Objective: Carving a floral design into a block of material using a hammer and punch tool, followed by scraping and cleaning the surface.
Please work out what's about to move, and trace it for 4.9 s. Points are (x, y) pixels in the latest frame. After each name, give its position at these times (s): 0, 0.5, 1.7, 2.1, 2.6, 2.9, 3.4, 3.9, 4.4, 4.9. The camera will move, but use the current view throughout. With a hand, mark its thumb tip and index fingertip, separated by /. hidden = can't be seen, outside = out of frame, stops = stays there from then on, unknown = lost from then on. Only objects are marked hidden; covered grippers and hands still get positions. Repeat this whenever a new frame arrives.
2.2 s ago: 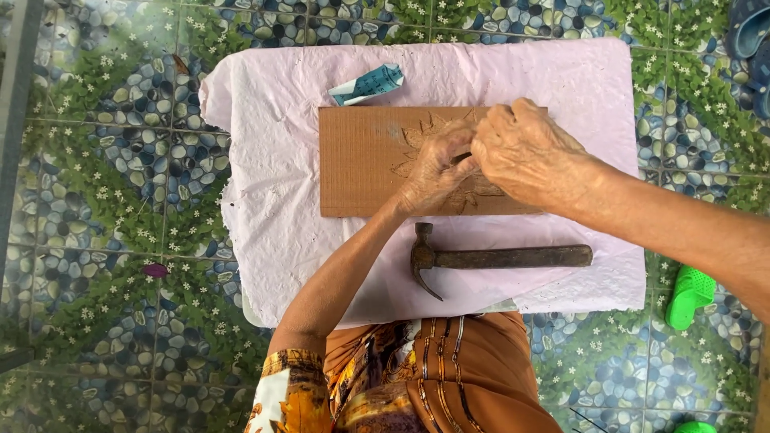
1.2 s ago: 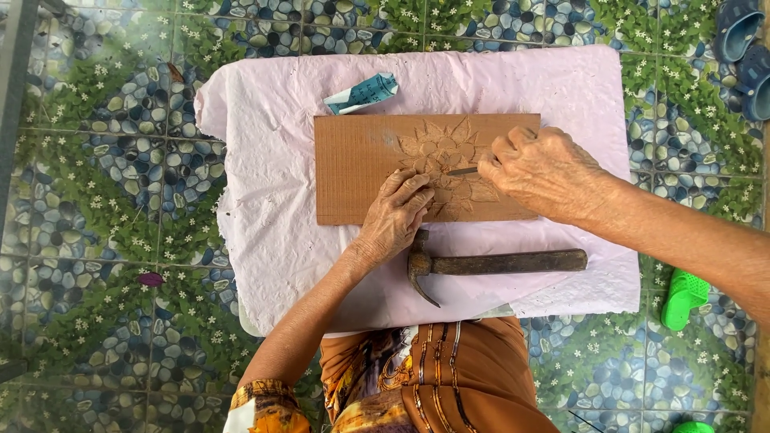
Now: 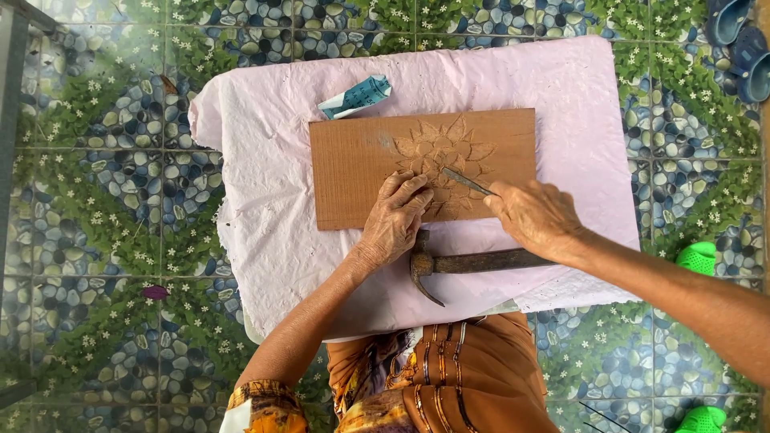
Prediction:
wood-handled chisel: (494, 195) (503, 194) (482, 180) (481, 199) (495, 176) (493, 176) (491, 176) (475, 175) (493, 201) (500, 187)
right hand: (496, 194)/(503, 211) (504, 198)/(510, 207) (500, 198)/(508, 204) (484, 201)/(482, 212) (517, 180)/(497, 163) (513, 182)/(503, 169) (513, 181)/(498, 166) (487, 181)/(492, 185) (489, 210)/(495, 219) (504, 195)/(500, 195)

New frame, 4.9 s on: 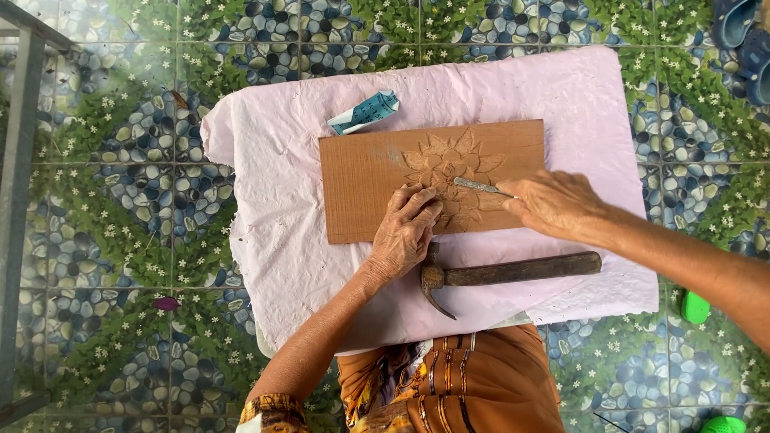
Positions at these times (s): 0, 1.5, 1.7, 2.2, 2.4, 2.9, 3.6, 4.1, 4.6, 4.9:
wood-handled chisel: (509, 194) (500, 192) (500, 212) (506, 210) (506, 202) (502, 203) (478, 221) (491, 206) (465, 225) (494, 206)
right hand: (514, 202)/(509, 202) (517, 207)/(503, 193) (502, 224)/(496, 217) (510, 222)/(502, 214) (511, 216)/(510, 215) (513, 219)/(512, 215) (473, 227)/(474, 231) (509, 227)/(502, 217) (456, 228)/(455, 234) (504, 217)/(502, 216)

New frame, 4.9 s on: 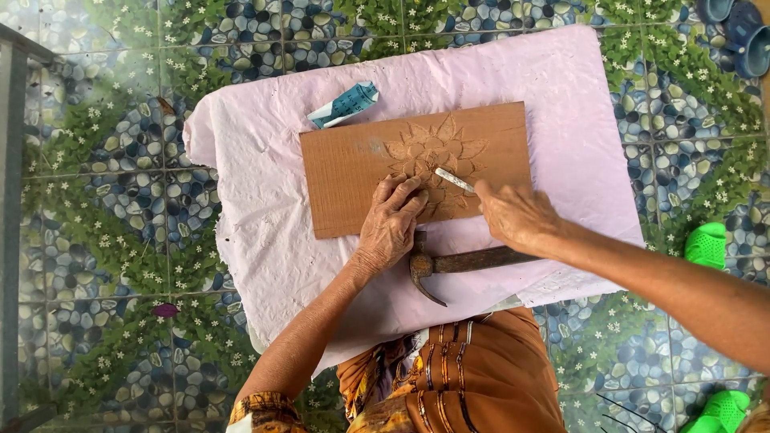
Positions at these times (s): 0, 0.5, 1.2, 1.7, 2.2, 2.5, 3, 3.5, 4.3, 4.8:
wood-handled chisel: (484, 195) (469, 202) (485, 192) (467, 205) (480, 197) (484, 186) (453, 211) (537, 186) (575, 178) (575, 178)
left hand: (413, 212)/(428, 195) (412, 214)/(427, 196) (412, 214)/(428, 196) (412, 214)/(428, 196) (411, 213)/(427, 194) (412, 213)/(429, 196) (411, 209)/(429, 194) (411, 210)/(424, 196) (396, 213)/(404, 202) (394, 217)/(401, 205)
right hand: (494, 206)/(492, 205) (478, 221)/(477, 212) (493, 201)/(495, 201) (467, 219)/(473, 214) (490, 207)/(489, 208) (499, 198)/(493, 192) (444, 221)/(451, 224) (525, 194)/(533, 192) (454, 171)/(431, 155) (432, 169)/(436, 177)

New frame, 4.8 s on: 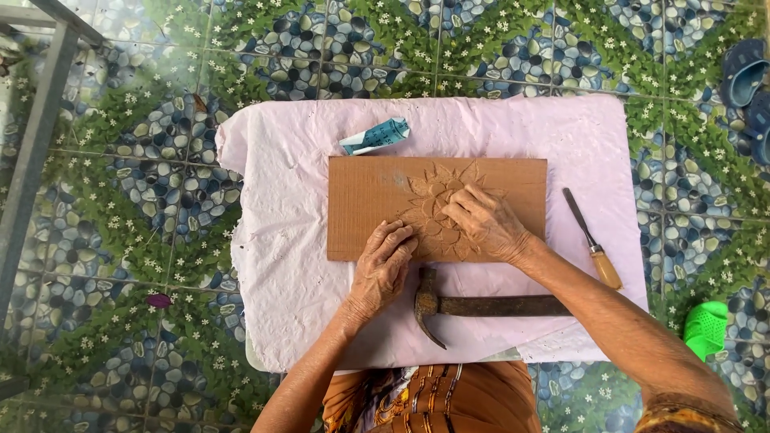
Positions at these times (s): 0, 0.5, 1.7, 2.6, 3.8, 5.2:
folded blue and white sandpaper: (375, 136) (375, 136) (369, 124) (589, 83) (412, 204) (502, 144)
left hand: (409, 251)/(418, 239) (406, 257)/(410, 243) (404, 251)/(408, 239) (386, 250)/(388, 233) (384, 245)/(390, 233) (361, 295)/(367, 294)
right hand: (451, 207)/(454, 215) (605, 154)/(608, 147) (382, 115)/(385, 115) (606, 80)/(603, 90) (432, 195)/(430, 199) (523, 148)/(521, 146)

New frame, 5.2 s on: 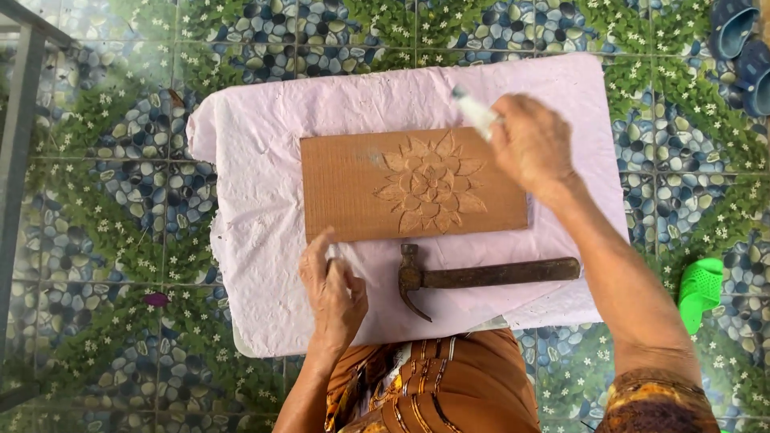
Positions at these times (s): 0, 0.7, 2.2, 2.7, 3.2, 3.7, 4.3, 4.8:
wood-handled chisel: (574, 204) (574, 204) (565, 203) (503, 207) (501, 174) (485, 195) (485, 198) (498, 185)
folded blue and white sandpaper: (480, 114) (485, 113) (338, 215) stops
left hand: (344, 276)/(349, 273) (406, 365)/(407, 352) (472, 338)/(472, 329) (469, 274)/(447, 231) (467, 260)/(446, 216) stops
right hand: (502, 118)/(500, 116) (483, 126)/(495, 113) (562, 200)/(559, 177) (490, 200)/(476, 191) (483, 162)/(473, 169) (468, 196)/(457, 180) (469, 199)/(451, 172) (483, 180)/(461, 160)

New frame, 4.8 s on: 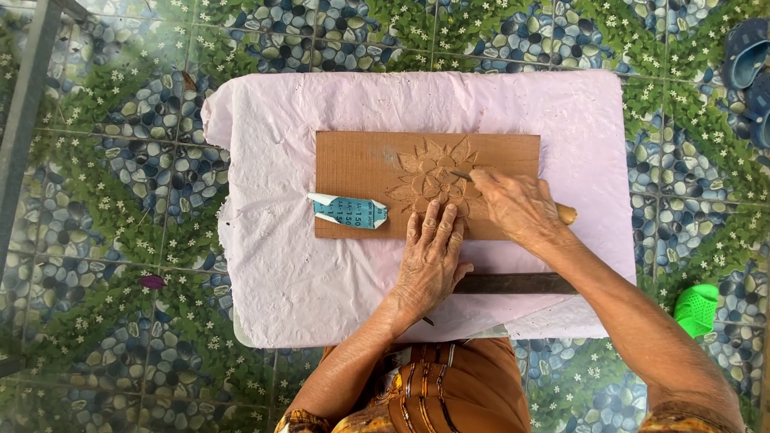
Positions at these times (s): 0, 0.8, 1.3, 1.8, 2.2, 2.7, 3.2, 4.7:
wood-handled chisel: (511, 194) (507, 206) (502, 209) (509, 195) (507, 192) (509, 193) (509, 192) (507, 207)
left hand: (470, 268)/(460, 220) (468, 269)/(460, 222) (472, 266)/(461, 223) (472, 269)/(463, 224) (470, 267)/(461, 224) (470, 268)/(461, 224) (470, 268)/(461, 224) (469, 242)/(464, 202)
right hand: (494, 188)/(473, 166) (483, 207)/(468, 184) (471, 215)/(470, 198) (508, 196)/(489, 182) (496, 196)/(475, 178) (498, 199)/(477, 179) (499, 198)/(478, 178) (505, 213)/(491, 205)

